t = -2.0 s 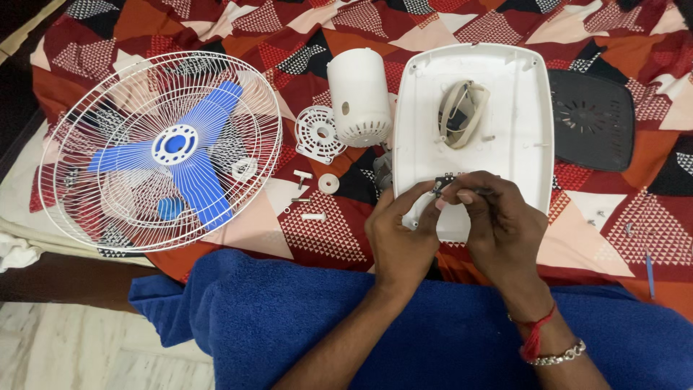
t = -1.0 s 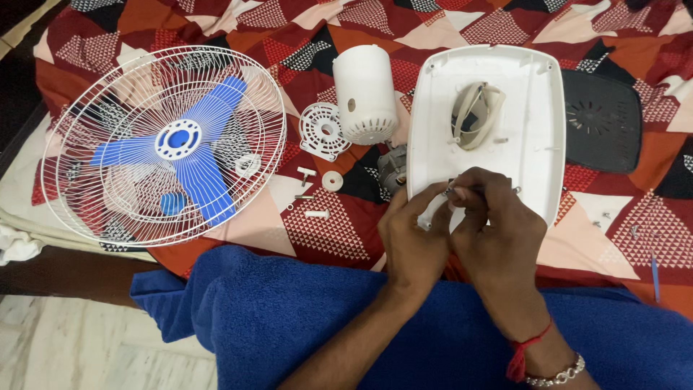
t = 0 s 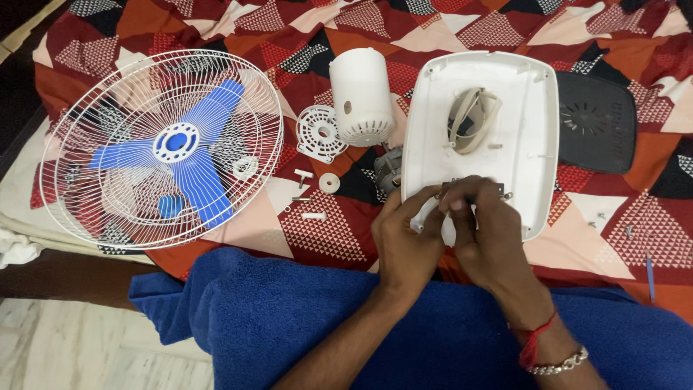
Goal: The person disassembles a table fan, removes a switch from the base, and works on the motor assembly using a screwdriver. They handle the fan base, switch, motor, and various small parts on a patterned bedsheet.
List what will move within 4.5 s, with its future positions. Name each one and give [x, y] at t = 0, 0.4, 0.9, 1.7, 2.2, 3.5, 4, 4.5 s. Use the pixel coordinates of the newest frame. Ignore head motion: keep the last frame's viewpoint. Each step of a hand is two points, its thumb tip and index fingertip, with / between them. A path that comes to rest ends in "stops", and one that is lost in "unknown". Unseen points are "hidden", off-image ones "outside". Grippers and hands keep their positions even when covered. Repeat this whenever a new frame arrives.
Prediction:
right hand: [455, 200]/[456, 193] [456, 197]/[454, 174] [475, 195]/[480, 183] [471, 196]/[491, 188] [452, 203]/[470, 192] [464, 198]/[471, 191] [456, 202]/[471, 185] [469, 202]/[466, 200]

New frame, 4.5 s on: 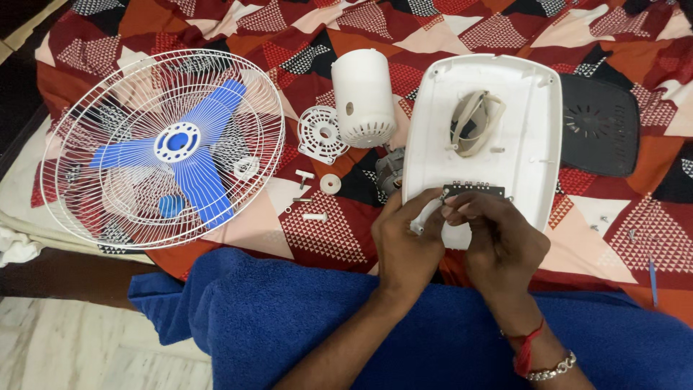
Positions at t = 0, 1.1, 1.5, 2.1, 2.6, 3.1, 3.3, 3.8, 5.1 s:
small blue-handled screwdriver: hidden hidden [476, 201] [477, 200] [479, 199] [477, 205] [484, 202] [524, 194] hidden
right hand: [470, 203]/[468, 201] [469, 208]/[469, 195] [470, 204]/[468, 182] [471, 204]/[470, 198] [472, 199]/[478, 178] [469, 207]/[471, 191] [476, 200]/[481, 175] [514, 189]/[521, 173] [453, 215]/[460, 196]

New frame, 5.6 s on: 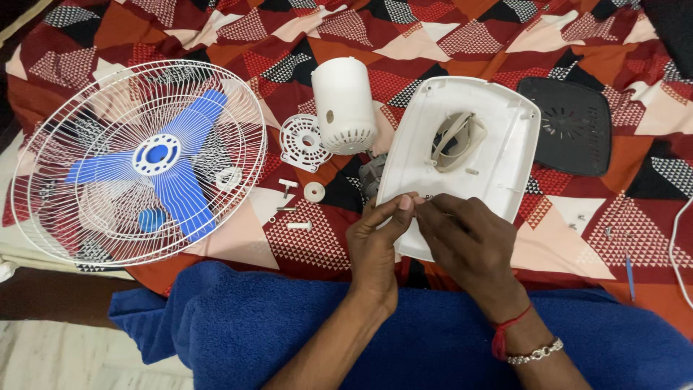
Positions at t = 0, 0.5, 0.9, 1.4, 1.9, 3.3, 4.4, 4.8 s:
white plastic fan base: [459, 169] [435, 156] [414, 145] [416, 147] [420, 149] [425, 160] [422, 161] [420, 162]
small blue-handled screwdriver: hidden [585, 193] [609, 239] [630, 278] [630, 274] [484, 218] [483, 231] [478, 234]
tiny metal screw: hidden hidden hidden [605, 216] [593, 208] stops
left hand: [410, 202]/[420, 199] [387, 191]/[377, 169] [371, 186]/[358, 164] [376, 187]/[360, 164] [381, 189]/[364, 166] [440, 219]/[428, 183] [445, 216]/[435, 184] [442, 216]/[434, 186]
right hand: [424, 217]/[421, 204] [550, 185]/[543, 190] [685, 224]/[674, 221] [601, 214]/[606, 213] [625, 197]/[629, 201] [491, 188]/[469, 192] [475, 226]/[480, 220] [469, 226]/[478, 221]

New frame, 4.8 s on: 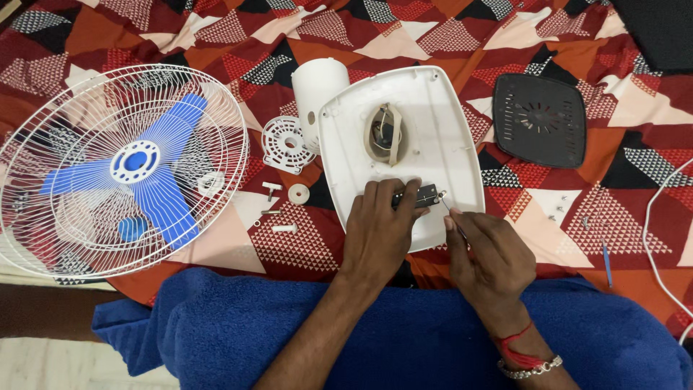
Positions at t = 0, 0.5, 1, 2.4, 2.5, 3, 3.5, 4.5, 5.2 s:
white plastic fan base: [401, 159] [400, 159] [396, 164] [418, 156] [416, 156] [417, 157] [407, 152] stops
small blue-handled screwdriver: [458, 226] [462, 216] [469, 208] [476, 208] [473, 208] [473, 206] [473, 205] [469, 199] [473, 199]
left hand: [424, 211]/[415, 182] [426, 207]/[412, 178] [425, 212]/[411, 185] [414, 198]/[393, 183] [413, 197]/[391, 184] [412, 196]/[393, 185] [406, 192]/[385, 184] stops
right hand: [450, 219]/[457, 214] [458, 211]/[462, 204] [463, 209]/[469, 203] [464, 200]/[474, 190] [462, 202]/[473, 192] [472, 206]/[458, 199] [458, 198]/[480, 187] [470, 196]/[461, 177] [480, 201]/[481, 205]

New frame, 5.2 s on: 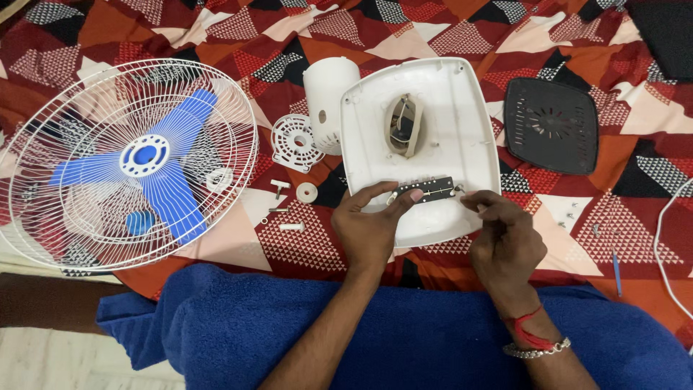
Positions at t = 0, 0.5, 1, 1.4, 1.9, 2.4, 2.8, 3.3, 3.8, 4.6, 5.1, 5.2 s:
right hand: [491, 206]/[493, 210] [486, 207]/[496, 220] [486, 213]/[487, 211] [483, 228]/[490, 220] [471, 198]/[479, 176] [476, 197]/[484, 189] [478, 198]/[475, 192] [484, 198]/[480, 188] [483, 200]/[480, 191] [471, 201]/[479, 186] [480, 204]/[469, 199] [476, 207]/[465, 206]

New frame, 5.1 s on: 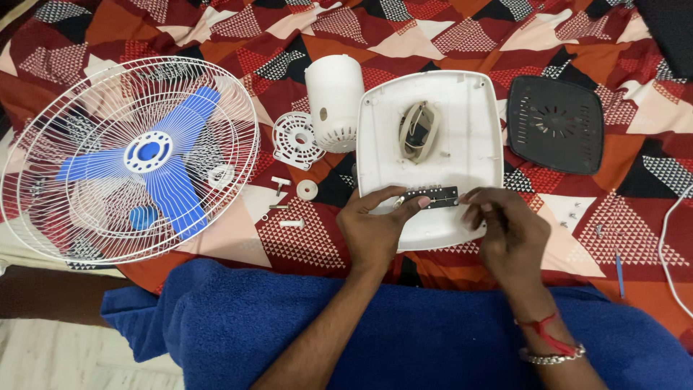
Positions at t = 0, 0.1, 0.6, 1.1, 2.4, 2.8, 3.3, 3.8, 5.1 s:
right hand: [482, 202]/[472, 196] [479, 204]/[468, 203] [496, 191]/[497, 170] [493, 198]/[486, 179] [495, 194]/[506, 173] [484, 199]/[485, 187] [486, 196]/[477, 189] [487, 198]/[485, 182] [497, 223]/[496, 181]

